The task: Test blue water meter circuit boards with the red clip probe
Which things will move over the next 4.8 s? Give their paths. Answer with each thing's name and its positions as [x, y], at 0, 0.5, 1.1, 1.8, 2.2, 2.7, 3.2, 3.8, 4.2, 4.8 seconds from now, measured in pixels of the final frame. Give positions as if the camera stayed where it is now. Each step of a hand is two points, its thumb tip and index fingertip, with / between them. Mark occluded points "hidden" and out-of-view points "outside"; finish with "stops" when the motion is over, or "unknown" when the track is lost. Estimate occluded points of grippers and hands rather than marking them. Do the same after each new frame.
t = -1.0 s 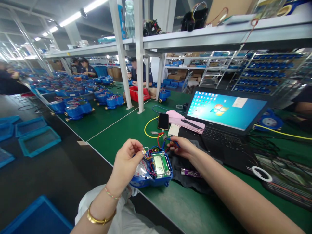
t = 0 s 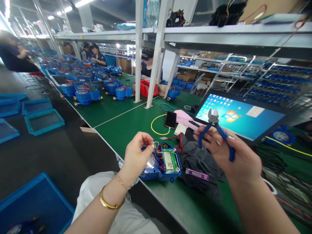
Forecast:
blue-handled cutting pliers: [214, 127] [174, 156] [171, 154] [149, 122] [152, 124] stops
red clip probe with gray tip: [169, 138] [169, 138] [169, 138] [169, 138] [172, 136] [177, 131] [179, 127] [193, 114] [190, 130] [206, 134]
blue water meter with exposed circuit board: [160, 163] [156, 166] [154, 166] [161, 161] [163, 159] [165, 159] [164, 162] stops
left hand: [153, 146]/[152, 143] [154, 147]/[152, 143] [153, 148]/[152, 144] [152, 143]/[150, 141] [153, 141]/[155, 138] [154, 143]/[158, 140] [173, 130]/[174, 118] [208, 110]/[203, 114] unknown
right hand: [219, 135]/[215, 145] [174, 156]/[174, 168] [168, 156]/[172, 169] [157, 114]/[155, 119] [188, 136]/[188, 137] [190, 131]/[187, 136] [194, 136]/[188, 137] [181, 137]/[184, 134] [195, 138]/[193, 138] [208, 137]/[197, 137]

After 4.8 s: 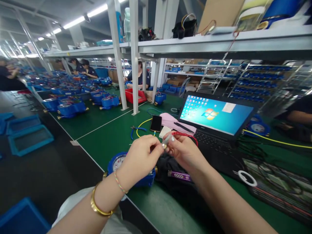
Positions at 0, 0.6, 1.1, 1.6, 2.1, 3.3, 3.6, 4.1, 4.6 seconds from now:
red clip probe with gray tip: [172, 135] [165, 145] [164, 150] [158, 159] [157, 167] stops
blue water meter with exposed circuit board: [132, 171] [132, 171] [132, 171] [133, 168] [133, 167] [133, 166] stops
left hand: [163, 145]/[160, 156] [137, 153]/[145, 165] [146, 161]/[148, 171] [148, 181]/[139, 153] [150, 183]/[140, 157] [150, 181]/[140, 156] [150, 181]/[140, 156] [150, 179]/[140, 155] [149, 177]/[140, 155]
right hand: [168, 138]/[165, 138] [161, 151]/[160, 147] [155, 158]/[153, 151] [147, 166]/[146, 164] [145, 171]/[143, 170] [145, 172]/[141, 169] [145, 170]/[140, 168] stops

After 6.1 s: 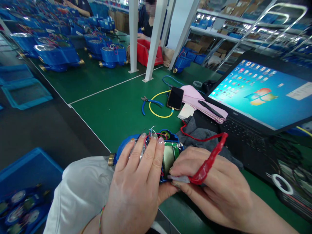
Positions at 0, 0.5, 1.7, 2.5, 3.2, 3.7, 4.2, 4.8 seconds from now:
red clip probe with gray tip: [193, 179] [187, 167] [191, 160] [192, 163] [191, 170] [186, 166] [181, 162] [187, 167]
blue water meter with exposed circuit board: [151, 158] [150, 157] [152, 158] [152, 156] hidden hidden [153, 148] [151, 159]
right hand: [179, 181]/[172, 176] [174, 174]/[173, 175] [181, 169]/[177, 168] [180, 172]/[175, 172] [179, 178]/[172, 173] unknown

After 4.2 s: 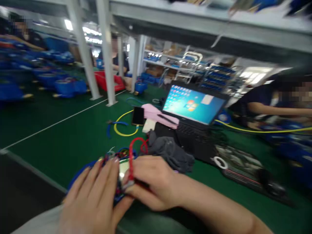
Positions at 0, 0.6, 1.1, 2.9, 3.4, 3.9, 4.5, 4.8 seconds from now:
red clip probe with gray tip: [131, 179] [132, 182] [135, 175] [128, 188] [130, 188] stops
blue water meter with exposed circuit board: [107, 175] [105, 188] [107, 187] [101, 188] [108, 181] [104, 195] [107, 191] [106, 190]
left hand: [129, 196]/[120, 169] [128, 195]/[118, 169] [135, 203]/[118, 169] [131, 200]/[117, 171] [116, 179]/[116, 171] [130, 205]/[117, 176] [132, 204]/[117, 173] unknown
right hand: [121, 195]/[125, 194] [125, 196]/[121, 198] [128, 190]/[126, 191] [125, 199]/[120, 202] unknown

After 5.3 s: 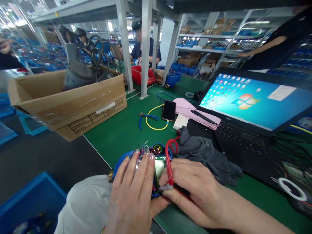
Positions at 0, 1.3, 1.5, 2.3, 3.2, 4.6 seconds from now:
red clip probe with gray tip: [171, 182] [199, 175] [197, 163] [178, 177] [179, 185] [171, 183]
left hand: [168, 191]/[155, 161] [158, 184]/[164, 209] [156, 188]/[155, 185] [163, 193]/[156, 162] [160, 191]/[156, 162] [157, 188]/[155, 163]
right hand: [167, 191]/[162, 193] [187, 183]/[185, 177] [183, 174]/[180, 171] [169, 185]/[164, 185] [172, 192]/[165, 191] [168, 189]/[164, 191]

